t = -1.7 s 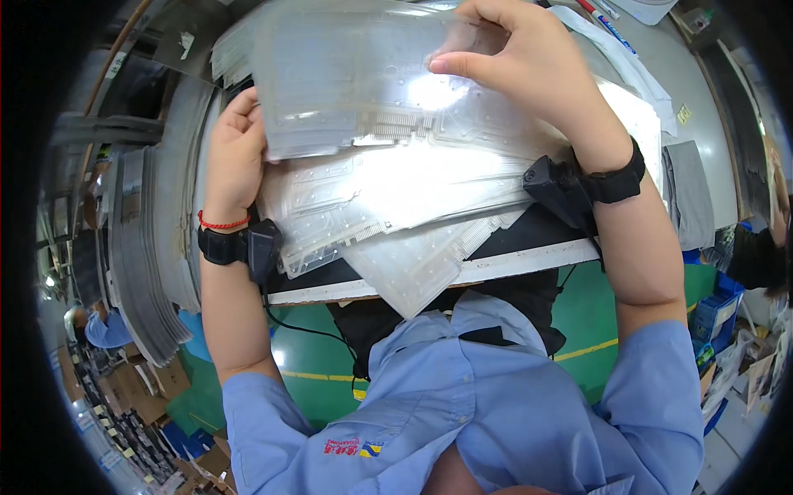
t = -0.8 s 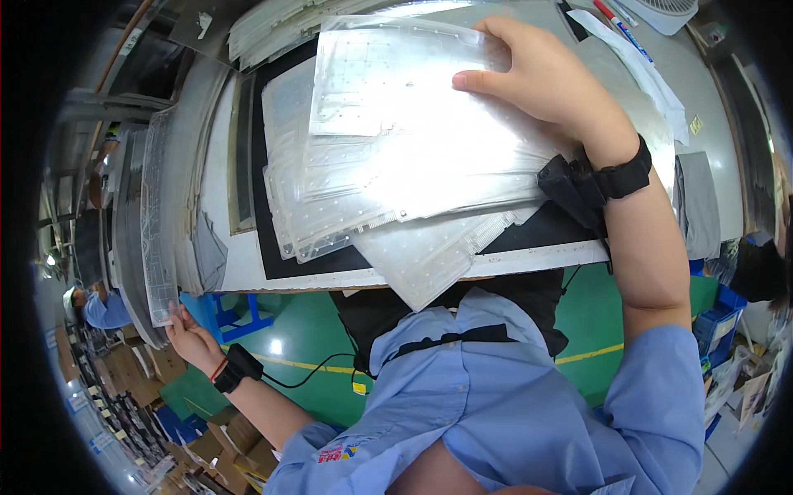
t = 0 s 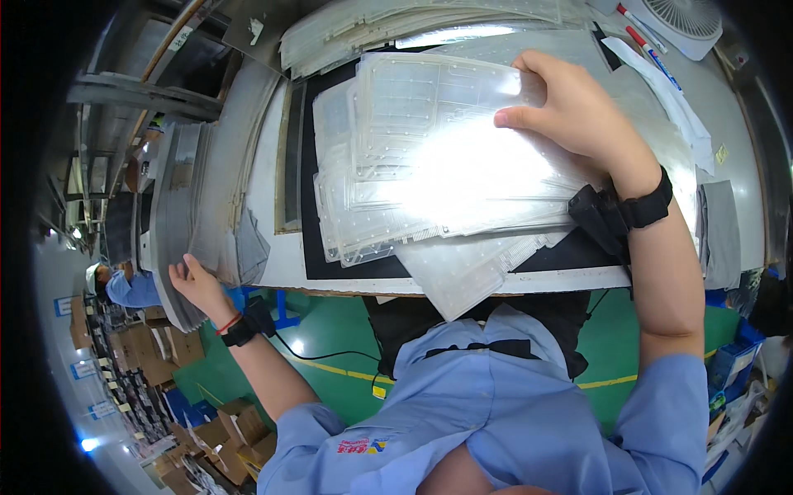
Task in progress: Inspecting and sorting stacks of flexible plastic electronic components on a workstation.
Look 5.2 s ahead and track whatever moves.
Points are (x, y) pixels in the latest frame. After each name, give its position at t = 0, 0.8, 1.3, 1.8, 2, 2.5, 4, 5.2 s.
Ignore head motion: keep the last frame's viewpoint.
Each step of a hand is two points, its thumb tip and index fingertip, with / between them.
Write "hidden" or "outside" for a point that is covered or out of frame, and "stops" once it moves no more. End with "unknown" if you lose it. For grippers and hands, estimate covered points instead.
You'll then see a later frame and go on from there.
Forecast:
bunch of translucent circuit sheets: (458, 121) (453, 114) (451, 121) (450, 123) (448, 119) (449, 124) (453, 120) (454, 100)
left hand: (185, 255)/(173, 263) (336, 101)/(359, 72) (341, 98)/(360, 79) (337, 100)/(348, 77) (331, 99)/(341, 78) (332, 106)/(351, 80) stops
right hand: (507, 113)/(522, 78) (510, 105)/(529, 80) (517, 97)/(536, 66) (518, 91)/(543, 60) (519, 91)/(546, 55) (513, 106)/(533, 67) (518, 91)/(539, 66) (519, 85)/(543, 64)

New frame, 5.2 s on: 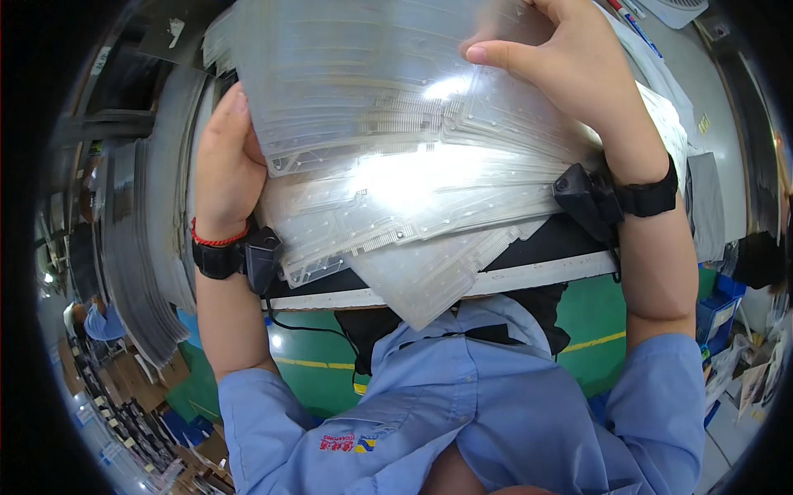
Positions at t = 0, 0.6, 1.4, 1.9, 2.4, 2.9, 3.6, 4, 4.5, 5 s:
bunch of translucent circuit sheets: (390, 74) (404, 69) (402, 93) (398, 86) (394, 80) (386, 66) (390, 74) (404, 100) (398, 98) (387, 88)
clear keyboard circuit sheet: hidden (229, 120) (141, 218) (163, 218) (129, 227) hidden hidden hidden hidden hidden
clear keyboard circuit sheet: hidden hidden hidden hidden hidden hidden (211, 142) (146, 207) (164, 191) hidden
left hand: (243, 101)/(269, 74) (141, 192)/(139, 175) (160, 305)/(159, 295) (180, 338)/(183, 334) (143, 293)/(134, 291) (229, 111)/(258, 92) (141, 217)/(145, 204) (160, 327)/(164, 321) (142, 283)/(142, 279) (229, 68)/(274, 54)
right hand: (473, 48)/(503, 21) (474, 54)/(495, 20) (467, 69)/(478, 30) (468, 69)/(479, 32) (466, 67)/(476, 33) (470, 63)/(488, 31) (468, 67)/(482, 28) (466, 85)/(476, 35) (467, 89)/(473, 42) (466, 83)/(476, 44)

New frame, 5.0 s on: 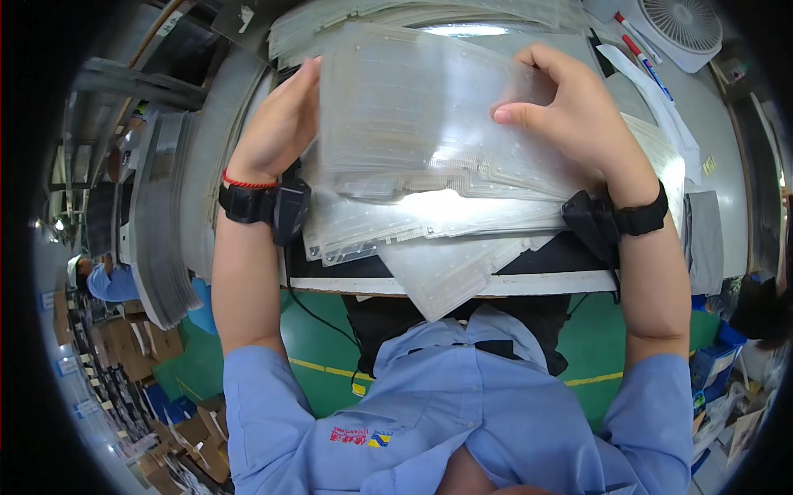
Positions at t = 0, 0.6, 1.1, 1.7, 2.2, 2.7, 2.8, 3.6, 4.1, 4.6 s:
left hand: (308, 63)/(345, 61) (333, 104)/(345, 70) (331, 94)/(348, 66) (322, 89)/(340, 63) (315, 97)/(334, 67) (319, 88)/(332, 64) (315, 89)/(329, 64) (313, 92)/(326, 63) (307, 91)/(318, 62) (309, 89)/(325, 62)
right hand: (505, 114)/(516, 84) (505, 115)/(517, 80) (506, 111)/(517, 74) (514, 101)/(530, 67) (513, 105)/(527, 70) (514, 98)/(532, 56) (511, 100)/(528, 55) (512, 97)/(530, 62) (517, 91)/(534, 58) (523, 85)/(545, 55)

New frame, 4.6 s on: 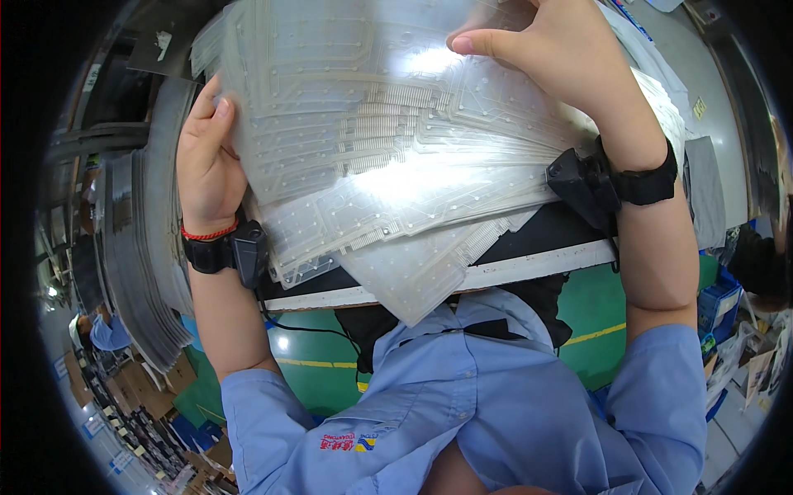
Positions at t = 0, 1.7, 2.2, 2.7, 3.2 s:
right hand: (466, 36)/outside (476, 27)/outside (474, 25)/outside (477, 24)/outside (470, 23)/outside

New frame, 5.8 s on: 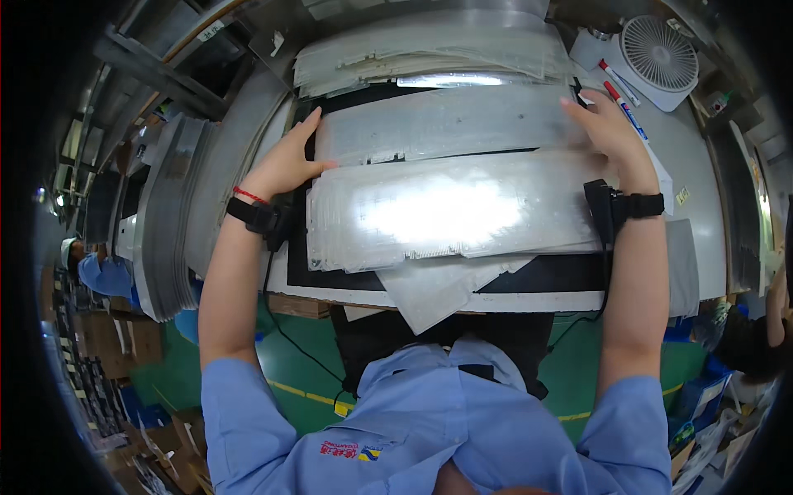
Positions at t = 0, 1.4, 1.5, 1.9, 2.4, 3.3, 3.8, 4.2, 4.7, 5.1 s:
bunch of translucent circuit sheets: (449, 123) (461, 173) (468, 194) (441, 199) (438, 192) hidden hidden hidden hidden hidden
clear keyboard circuit sheet: hidden hidden hidden hidden hidden (454, 132) (441, 124) stops
left hand: (330, 166)/(316, 109) (325, 198)/(328, 186) (344, 210)/(344, 188) (394, 274)/(352, 196) (372, 254)/(344, 177) (338, 99)/(346, 101) (325, 100)/(338, 103) (347, 114)/(345, 103) (303, 90)/(321, 94) (315, 91)/(323, 88)
right hand: (562, 101)/(583, 94) (615, 107)/(617, 91) (609, 120)/(614, 101) (531, 151)/(526, 107) (514, 160)/(526, 140) (582, 142)/(580, 138) (582, 129)/(580, 127) stops

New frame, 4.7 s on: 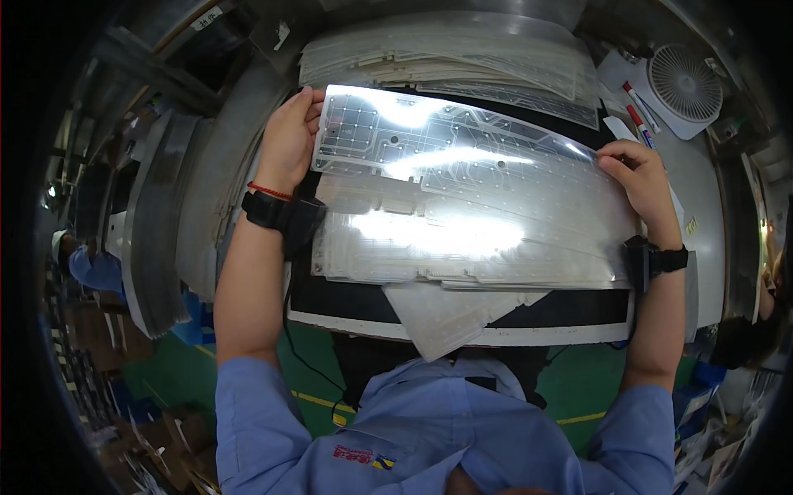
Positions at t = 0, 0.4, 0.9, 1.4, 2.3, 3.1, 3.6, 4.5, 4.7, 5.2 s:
clear keyboard circuit sheet: (456, 144) (460, 147) (470, 168) (466, 168) (462, 165) (458, 154) (466, 137) (479, 115) (482, 102) (471, 151)
left hand: (310, 91)/(330, 96) (324, 93)/(332, 90) (375, 153)/(367, 117) (352, 110)/(356, 120) (332, 98)/(340, 114) (315, 93)/(343, 100) (328, 102)/(345, 105) (310, 94)/(326, 96) (309, 95)/(323, 97) (325, 104)/(334, 111)
right hand: (601, 161)/(599, 156) (602, 162)/(600, 157) (599, 165)/(595, 159) (597, 166)/(593, 159) (599, 164)/(596, 159) (605, 155)/(600, 150) (610, 150)/(604, 146) (630, 131)/(620, 135) (632, 134)/(624, 135) (607, 158)/(603, 147)

